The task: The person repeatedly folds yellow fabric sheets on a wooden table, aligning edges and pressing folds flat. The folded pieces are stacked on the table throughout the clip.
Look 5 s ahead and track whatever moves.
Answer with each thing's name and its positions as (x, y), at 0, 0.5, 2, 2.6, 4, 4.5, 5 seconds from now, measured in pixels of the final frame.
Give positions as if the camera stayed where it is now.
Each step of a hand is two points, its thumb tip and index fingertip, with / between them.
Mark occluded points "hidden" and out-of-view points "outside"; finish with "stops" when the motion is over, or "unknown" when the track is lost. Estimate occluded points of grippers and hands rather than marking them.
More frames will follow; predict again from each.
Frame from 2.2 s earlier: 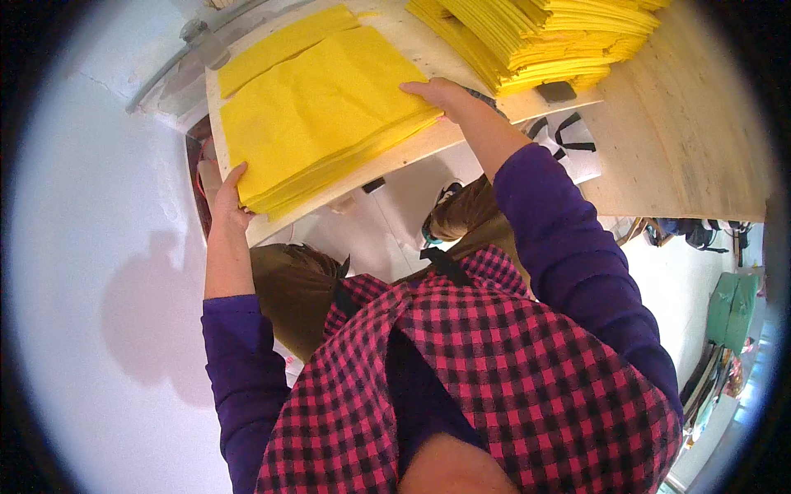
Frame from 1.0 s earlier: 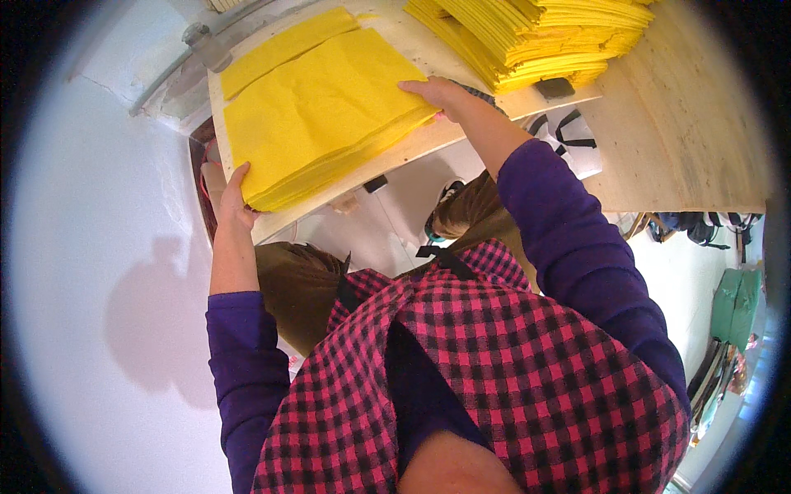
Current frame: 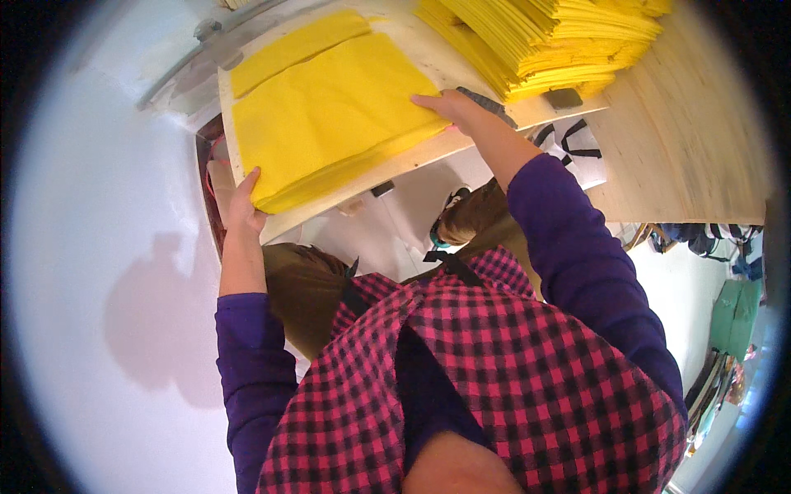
left hand: (256, 168)/(264, 166) (237, 174)/(227, 180) (268, 108)/(255, 91) (294, 103)/(275, 91) (253, 136)/(254, 130) (252, 135)/(252, 126) (252, 151)/(253, 140)
right hand: (409, 99)/(420, 107) (428, 79)/(446, 80) (346, 82)/(354, 61) (354, 82)/(367, 53) (388, 71)/(389, 64) (382, 66)/(383, 61) (389, 85)/(389, 81)

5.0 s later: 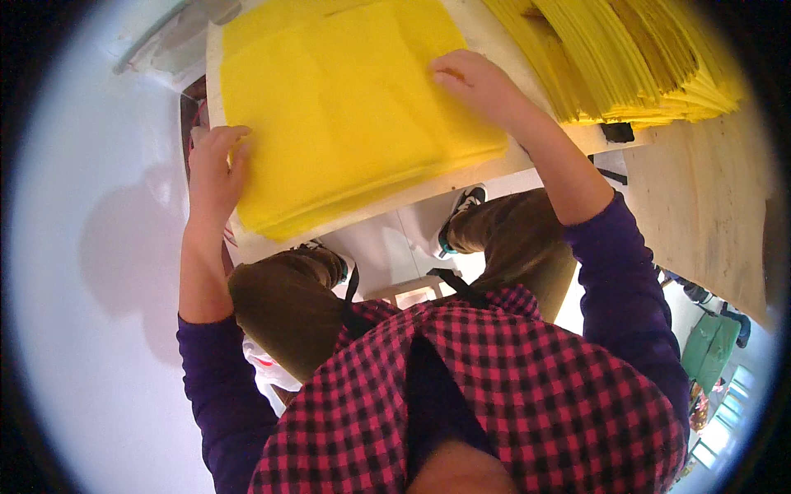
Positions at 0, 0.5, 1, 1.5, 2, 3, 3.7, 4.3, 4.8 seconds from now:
left hand: (241, 139)/(243, 125) (248, 149)/(251, 138) (248, 143)/(249, 135) (253, 138)/(255, 128) (234, 137)/(234, 118) (257, 133)/(258, 126) (246, 149)/(251, 141) stops
right hand: (435, 75)/(432, 66) (442, 74)/(439, 66) (436, 69)/(436, 60) (432, 68)/(432, 58) (454, 57)/(462, 36) (432, 74)/(432, 64) (442, 83)/(441, 75) (444, 67)/(444, 62) (440, 73)/(439, 67)

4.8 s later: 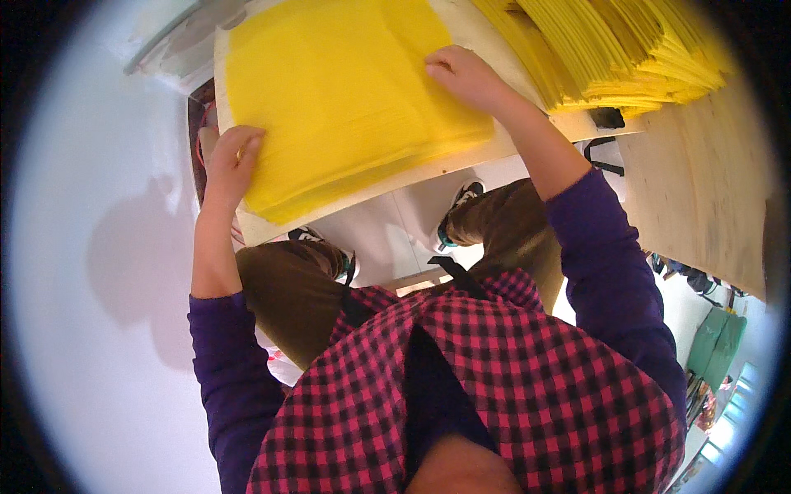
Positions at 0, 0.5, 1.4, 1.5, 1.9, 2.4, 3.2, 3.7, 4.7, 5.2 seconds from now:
thin bunch of yellow fabric sheets: (344, 86) (353, 78) (353, 78) (353, 78) (353, 78) (353, 78) (353, 78) (358, 69) stops
left hand: (253, 138)/(257, 131) (262, 129)/(269, 111) (343, 125)/(352, 96) (341, 126)/(351, 97) (361, 113)/(374, 84) (398, 112)/(403, 85) (400, 118)/(410, 91) unknown
right hand: (429, 67)/(429, 62) (495, 106)/(491, 94) (499, 150)/(498, 136) (498, 150)/(498, 136) (499, 149)/(497, 137) (496, 148)/(493, 138) (464, 108)/(468, 86) (464, 121)/(461, 91) (467, 105)/(473, 75) (453, 72)/(455, 64)

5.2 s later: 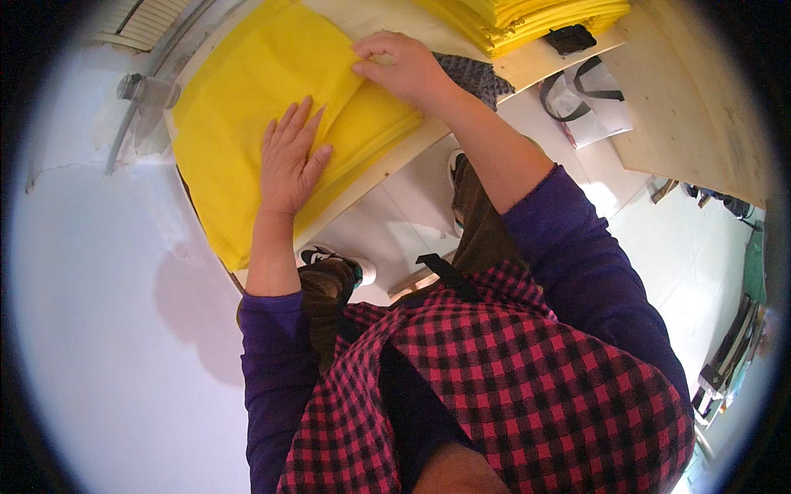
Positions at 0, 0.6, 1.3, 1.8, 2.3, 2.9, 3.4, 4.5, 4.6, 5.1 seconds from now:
left hand: (332, 144)/(322, 108) (318, 137)/(316, 114) (316, 137)/(315, 113) (321, 138)/(322, 105) stops
right hand: (356, 69)/(359, 58) (403, 98)/(391, 58) (393, 109)/(383, 71) (393, 104)/(385, 59) (383, 89)/(382, 79) (371, 66)/(370, 55) (380, 168)/(359, 124) (407, 119)/(388, 88) (407, 119)/(387, 88) (398, 106)/(394, 70)

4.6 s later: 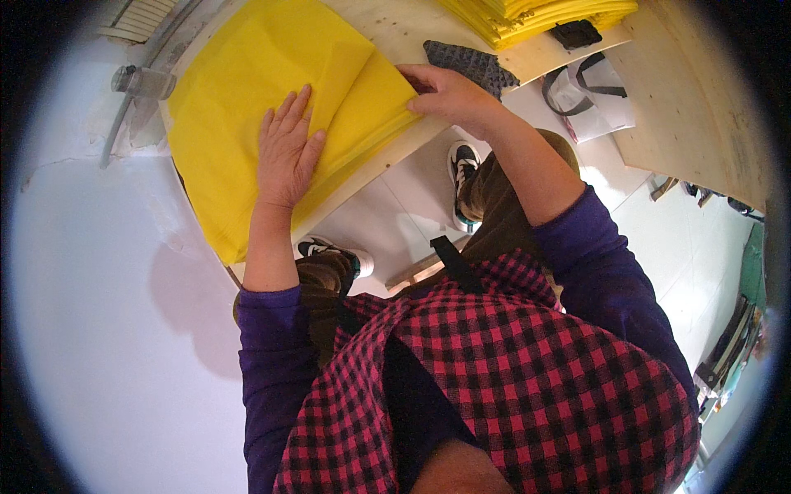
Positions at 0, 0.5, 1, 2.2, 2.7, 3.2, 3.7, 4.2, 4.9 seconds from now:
left hand: (323, 131)/(311, 96) (323, 131)/(310, 97) (323, 131)/(310, 98) (323, 131)/(311, 99) (324, 132)/(315, 97) (335, 139)/(325, 96) (326, 136)/(317, 92) (278, 181)/(284, 144) (229, 231)/(225, 192)
right hand: (410, 109)/(389, 77) (400, 96)/(396, 60) (389, 92)/(383, 56) (384, 75)/(380, 62) (372, 63)/(373, 54) (352, 72)/(349, 39) (363, 78)/(356, 65) (366, 73)/(358, 66) (369, 73)/(364, 63)

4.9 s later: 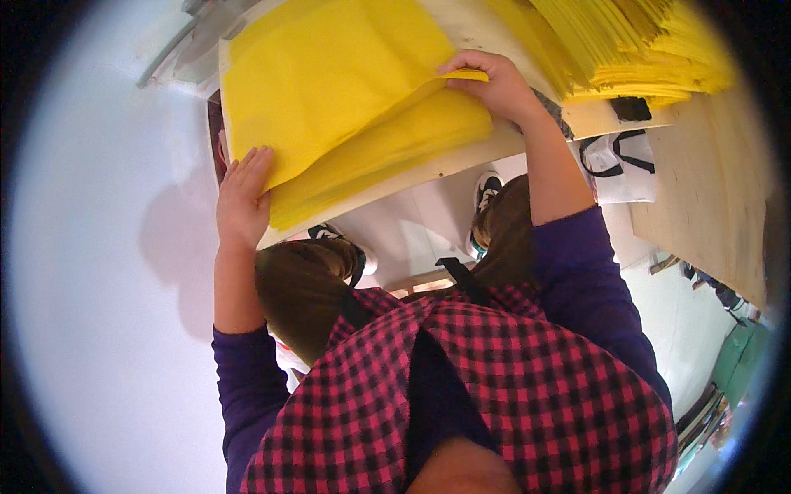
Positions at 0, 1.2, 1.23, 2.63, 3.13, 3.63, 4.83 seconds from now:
left hand: (258, 188)/(269, 148) (226, 155)/(230, 145) (224, 155)/(229, 145) (234, 157)/(244, 158) (234, 159)/(242, 172) (243, 158)/(247, 177) (248, 151)/(249, 169)
right hand: (448, 84)/(446, 73) (444, 50)/(444, 43) (445, 50)/(445, 43) (447, 59)/(458, 66) (449, 60)/(465, 69) (448, 60)/(471, 69) (273, 170)/(276, 117)

